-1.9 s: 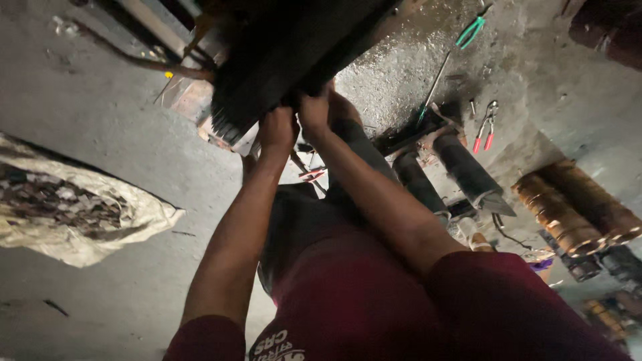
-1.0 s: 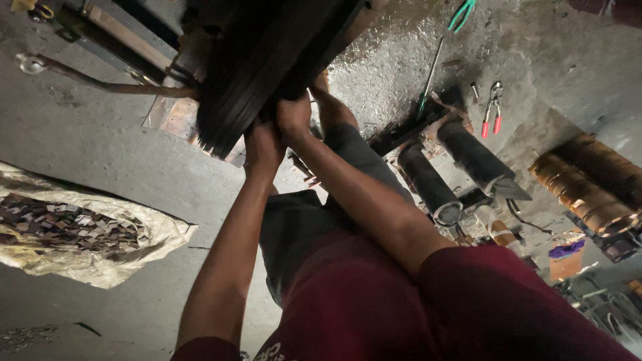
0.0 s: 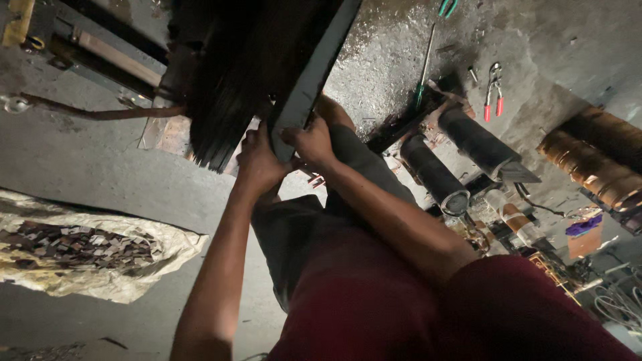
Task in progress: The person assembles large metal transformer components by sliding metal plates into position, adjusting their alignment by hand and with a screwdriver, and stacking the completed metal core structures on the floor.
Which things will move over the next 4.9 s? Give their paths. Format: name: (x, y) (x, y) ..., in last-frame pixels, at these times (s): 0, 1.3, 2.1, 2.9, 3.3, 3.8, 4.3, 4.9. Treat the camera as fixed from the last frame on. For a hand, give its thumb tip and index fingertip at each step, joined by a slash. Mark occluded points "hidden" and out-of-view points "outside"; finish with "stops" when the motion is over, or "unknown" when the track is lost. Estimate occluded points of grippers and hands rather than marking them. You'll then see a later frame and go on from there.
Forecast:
bundle of grey tapered steel plates: (316, 70) (318, 67) (229, 227) (158, 242) (142, 188) (120, 153) (148, 142) (163, 140)
left hand: (297, 165)/(258, 118) (302, 170)/(274, 133) (243, 314)/(211, 278) (196, 284)/(202, 267) (182, 234)/(184, 222) (136, 171)/(141, 160) (144, 162)/(144, 154) (170, 157)/(174, 155)
right hand: (285, 133)/(289, 117) (321, 91)/(302, 92) (224, 218)/(202, 222) (147, 233)/(151, 246) (140, 182)/(145, 194) (95, 128)/(91, 138) (153, 113)/(151, 118) (161, 120)/(161, 122)

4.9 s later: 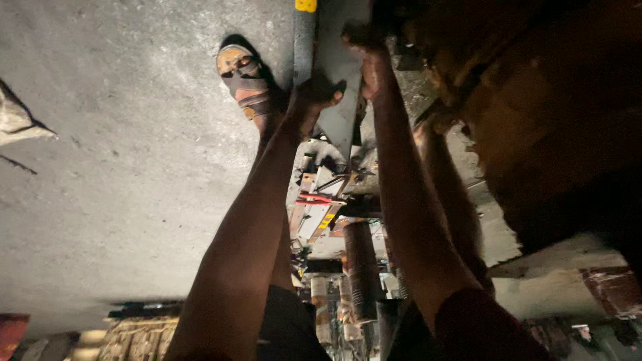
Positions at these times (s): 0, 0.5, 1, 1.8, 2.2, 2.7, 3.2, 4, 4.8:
bundle of grey tapered steel plates: (339, 50) (333, 49) (332, 46) (336, 61) (326, 75) (320, 68) (326, 65) outside outside
left hand: (338, 89)/(331, 83) (344, 60)/(337, 58) (336, 64)/(330, 62) (336, 65)/(330, 67) (301, 87)/(287, 78) (326, 85)/(313, 81) (325, 78)/(316, 81) (268, 127)/(265, 128) (290, 246)/(293, 234)
right hand: (366, 30)/(353, 23) (353, 14)/(347, 11) (344, 217)/(353, 199) (343, 234)/(344, 222) (342, 227)/(342, 218) (343, 225)/(344, 217) (348, 232)/(348, 223) (348, 220)/(355, 211) (466, 254)/(470, 243)

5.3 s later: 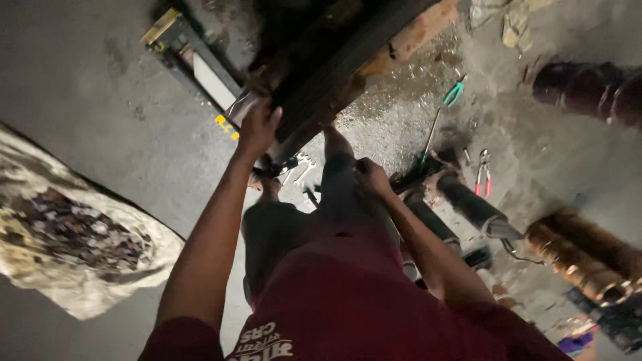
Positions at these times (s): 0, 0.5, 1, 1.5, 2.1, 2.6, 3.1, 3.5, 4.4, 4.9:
left hand: (280, 110)/(268, 98) (298, 74)/(285, 83) (315, 83)/(298, 80) (317, 92)/(304, 70) (313, 99)/(306, 74) (313, 97)/(301, 75) (312, 99)/(305, 72) (310, 95)/(305, 69) (307, 94)/(297, 75) (310, 87)/(307, 55)
right hand: (355, 171)/(358, 164) (320, 117)/(322, 116) (318, 105)/(332, 102) (312, 101)/(322, 89) (311, 105)/(319, 97) (310, 101)/(317, 94) (309, 102)/(315, 95) (309, 102)/(318, 95) (313, 107)/(323, 103) (311, 95)/(324, 88)

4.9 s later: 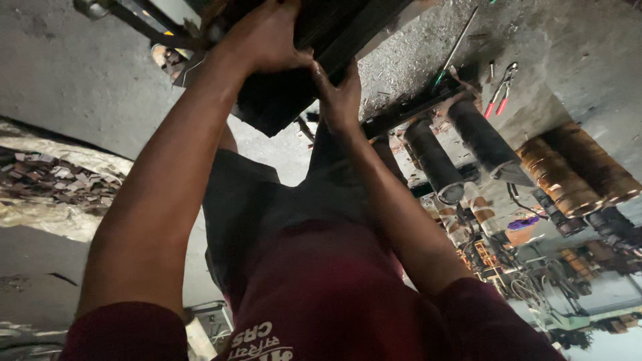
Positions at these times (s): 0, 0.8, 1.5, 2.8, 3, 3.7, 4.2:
bundle of grey tapered steel plates: (366, 28) (371, 26) (376, 24) (419, 7) (447, 42) outside (61, 159)
left hand: (311, 54)/outside (312, 57)/(313, 1) (311, 55)/(306, 4) (346, 67)/(338, 84) (359, 83)/(351, 103) (171, 302)/(153, 243) (200, 178)/(209, 163)
right hand: (312, 65)/(330, 47) (330, 50)/(352, 34) (332, 53)/(362, 34) outside outside (28, 281)/(30, 172) (132, 146)/(142, 109)

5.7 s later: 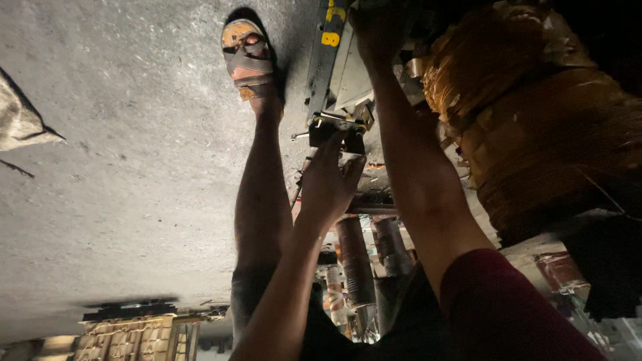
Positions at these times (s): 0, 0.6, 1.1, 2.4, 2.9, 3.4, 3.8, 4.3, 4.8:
bundle of grey tapered steel plates: (353, 60) (363, 63) (363, 63) (364, 59) (364, 59) (358, 61) (358, 57) (353, 67) (511, 81)
left hand: (361, 157)/(343, 132) (357, 154)/(342, 134) (343, 147)/(339, 133) (351, 145)/(343, 124) (354, 145)/(346, 125) (352, 146)/(347, 131) (352, 145)/(344, 126) (349, 146)/(343, 129) (309, 160)/(303, 148)
right hand: (360, 12)/(394, 2) (327, 146)/(340, 139) (339, 146)/(347, 141) (335, 76)/(380, 65) (341, 74)/(385, 65) (346, 75)/(376, 62) (331, 77)/(369, 55) (328, 86)/(361, 66) (323, 242)/(330, 220)

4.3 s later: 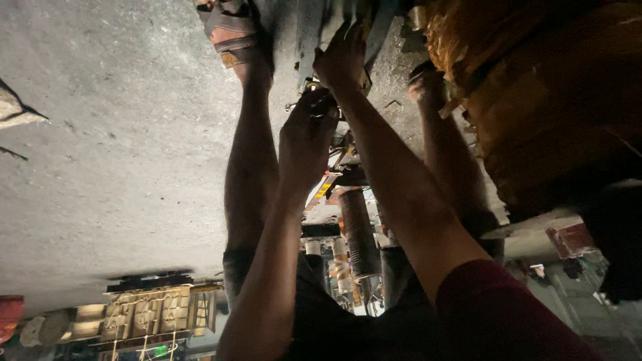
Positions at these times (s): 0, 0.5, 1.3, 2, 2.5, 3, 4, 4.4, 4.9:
bundle of grey tapered steel plates: (339, 18) outside stops
thick bundle of dark steel plates: hidden hidden (562, 144) (553, 149) (574, 143) (577, 147) (581, 184) (583, 189) (573, 204)
left hand: (333, 107)/(326, 88) (294, 127)/(288, 114) (360, 220)/(353, 205) (489, 220)/(488, 196) (564, 153)/(529, 129) (551, 141)/(512, 128) (586, 184)/(531, 191) (603, 197)/(544, 187) (573, 221)/(521, 200)
right hand: (316, 45)/(350, 18) (320, 212)/(327, 189) (539, 156)/(534, 133) (546, 150)/(538, 131) (527, 156)/(520, 135) (541, 184)/(525, 155) (608, 175)/(590, 157) (632, 163)/(624, 149) (611, 187)/(611, 174)

